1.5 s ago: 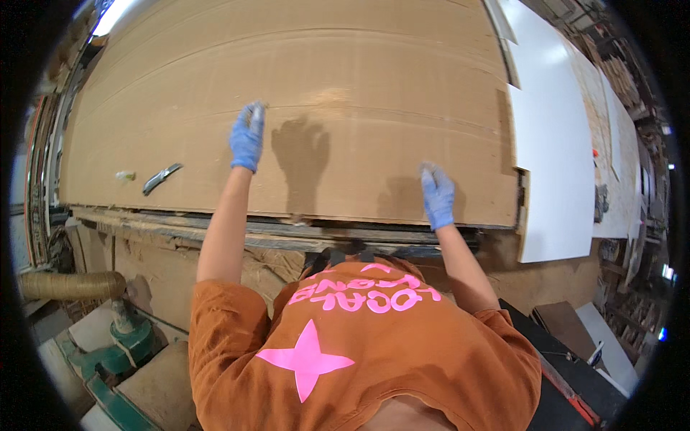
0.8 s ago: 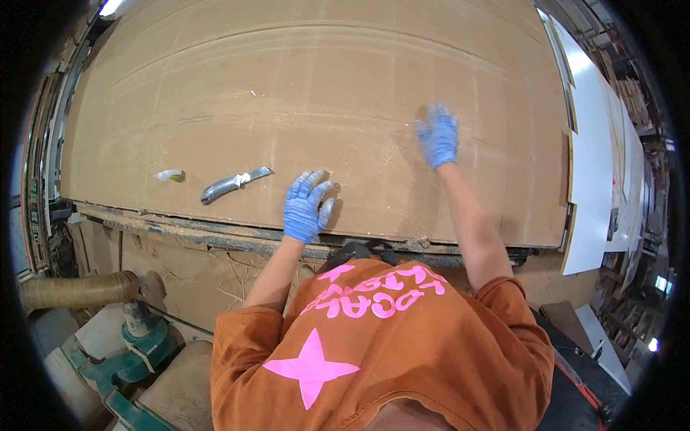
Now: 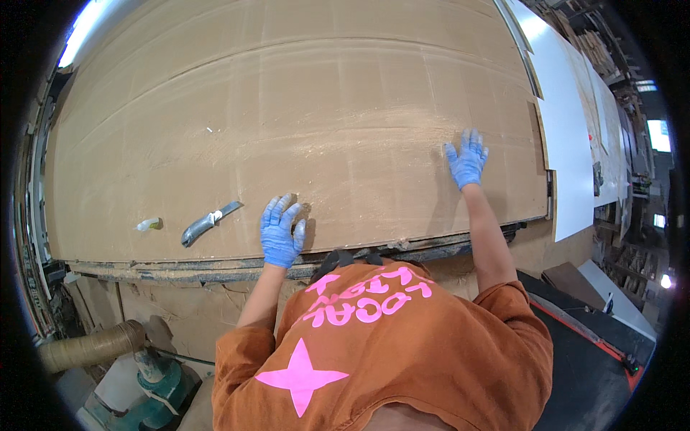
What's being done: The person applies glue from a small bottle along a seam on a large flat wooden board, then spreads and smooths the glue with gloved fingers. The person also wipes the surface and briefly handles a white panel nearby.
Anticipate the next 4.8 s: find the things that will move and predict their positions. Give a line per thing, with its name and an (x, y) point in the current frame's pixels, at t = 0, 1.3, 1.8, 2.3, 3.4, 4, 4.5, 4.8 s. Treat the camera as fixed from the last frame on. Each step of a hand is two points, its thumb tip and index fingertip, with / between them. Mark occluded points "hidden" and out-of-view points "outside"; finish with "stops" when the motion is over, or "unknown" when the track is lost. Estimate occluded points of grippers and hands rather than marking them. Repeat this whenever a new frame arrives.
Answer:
left hand: (301, 220)/(296, 206) (298, 220)/(294, 205) (298, 223)/(284, 204) (304, 219)/(288, 197) (306, 229)/(282, 201) (302, 231)/(280, 202) (281, 222)/(257, 207) (293, 289)/(272, 285)
right hand: (444, 146)/(466, 129) (421, 130)/(437, 114) (316, 229)/(309, 195) (344, 172)/(349, 138) (305, 147)/(313, 115) (328, 212)/(323, 185) (382, 183)/(388, 155) (344, 201)/(344, 166)

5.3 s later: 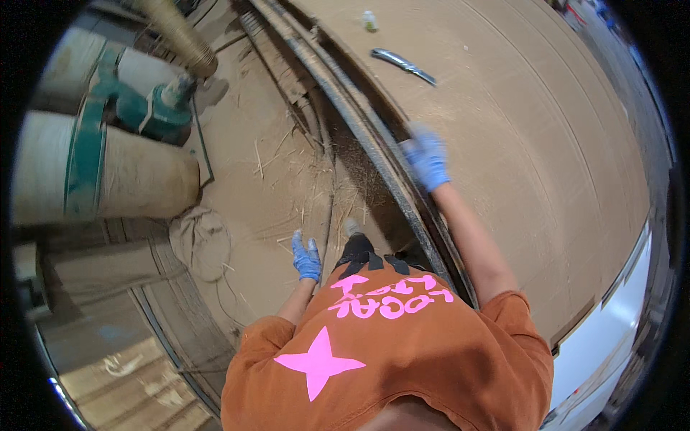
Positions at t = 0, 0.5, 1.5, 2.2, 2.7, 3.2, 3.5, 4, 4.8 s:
left hand: (310, 240)/(298, 231) (279, 243)/(275, 239) (264, 209)/(259, 211) (251, 152)/(247, 151) (272, 134)/(268, 131) (276, 136)/(274, 136) (263, 121)/(265, 120) (299, 43)/(301, 49) (448, 24)/(440, 25)
right hand: (403, 145)/(409, 129) (338, 173)/(341, 162) (332, 85)/(330, 74) (307, 42)/(303, 30) (300, 44)/(305, 33) (295, 41)/(299, 31) (310, 47)/(310, 38) (316, 94)/(319, 78) (404, 192)/(423, 192)

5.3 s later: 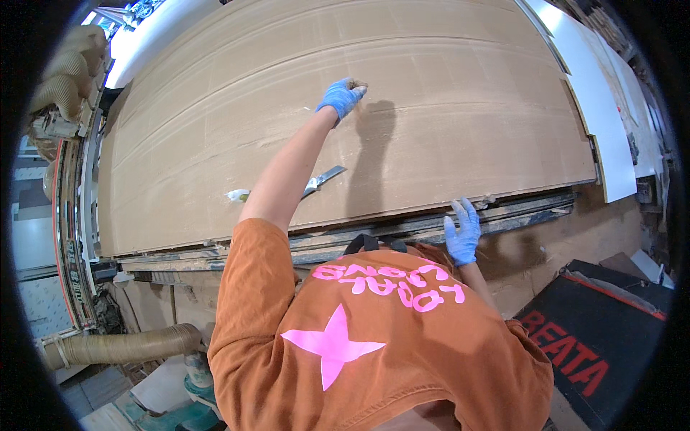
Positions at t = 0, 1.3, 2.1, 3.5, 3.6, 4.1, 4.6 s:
left hand: (364, 88)/(361, 90) (478, 60)/(477, 63) (511, 42)/(511, 58) (367, 209)/(363, 200) (367, 210)/(362, 202) (371, 207)/(367, 197) (359, 211)/(350, 199)
right hand: (446, 220)/(454, 204) (469, 200)/(473, 187) (469, 199)/(472, 187) (410, 146)/(414, 112) (445, 129)/(453, 101) (458, 127)/(472, 105) (454, 113)/(465, 93)

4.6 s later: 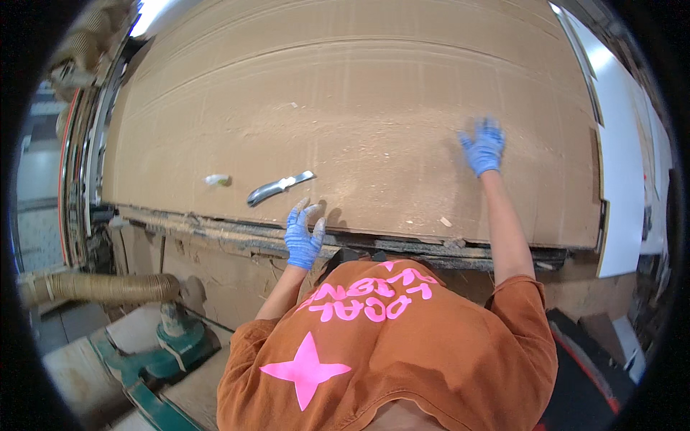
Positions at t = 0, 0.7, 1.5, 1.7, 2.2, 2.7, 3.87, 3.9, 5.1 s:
left hand: (323, 219)/(317, 206) (225, 217)/(217, 211) (206, 175)/(194, 172) (206, 176)/(193, 173) (203, 178)/(190, 175) (200, 180)/(188, 176) (184, 186)/(174, 176) (195, 182)/(185, 170) (431, 211)/(442, 205)
right hand: (456, 136)/(476, 116) (331, 194)/(331, 158) (303, 127)/(314, 98) (276, 160)/(275, 128) (265, 172)/(254, 142) (267, 154)/(263, 125) (360, 189)/(366, 156) (369, 179)/(378, 147) (391, 133)/(413, 106)

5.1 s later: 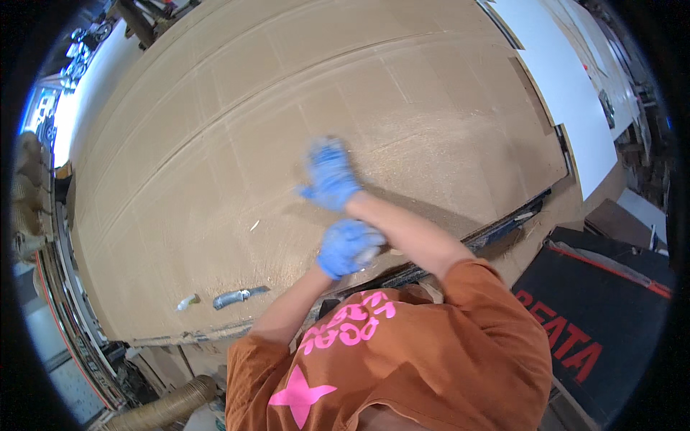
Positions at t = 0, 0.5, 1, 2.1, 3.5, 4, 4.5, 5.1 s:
small white glue bottle: (189, 302) (189, 302) (189, 302) (189, 302) (189, 302) (189, 302) (194, 294) (224, 258)
left hand: (376, 252)/(383, 242) (260, 232)/(232, 220) (339, 266)/(325, 238) (392, 281)/(399, 251) (281, 342)/(268, 333) (241, 331)/(222, 331) (204, 282)/(198, 280) (215, 258)/(192, 245)
right hand: (305, 189)/(313, 149) (514, 156)/(530, 157) (434, 152)/(445, 126) (386, 196)/(385, 161) (266, 270)/(247, 246) (252, 298)/(233, 285) (227, 298)/(219, 275) (230, 259)/(237, 247)

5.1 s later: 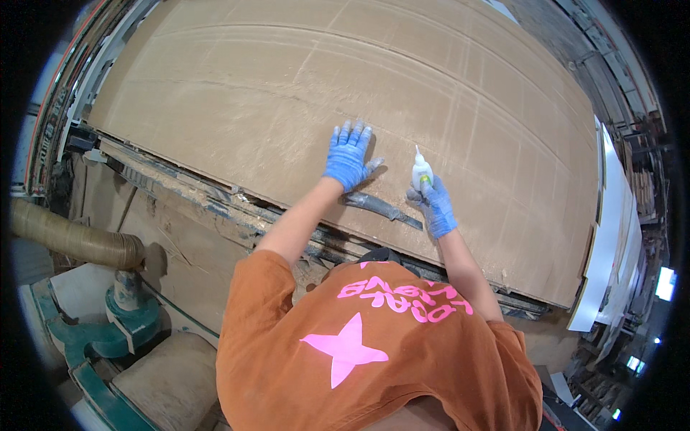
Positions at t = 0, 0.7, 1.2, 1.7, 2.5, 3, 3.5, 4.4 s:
small white glue bottle: (422, 173) (397, 136) (391, 124) (396, 125) (416, 133) (431, 138) (442, 146) (435, 143)
left hand: (382, 161)/(372, 129) (300, 109)/(279, 93) stops
right hand: (423, 179)/(417, 175) (401, 145)/(404, 142) (394, 129)/(400, 126) (398, 127)/(405, 123) (413, 135)/(423, 136) (427, 140)/(437, 140) (440, 148)/(448, 149) (432, 144)/(441, 145)

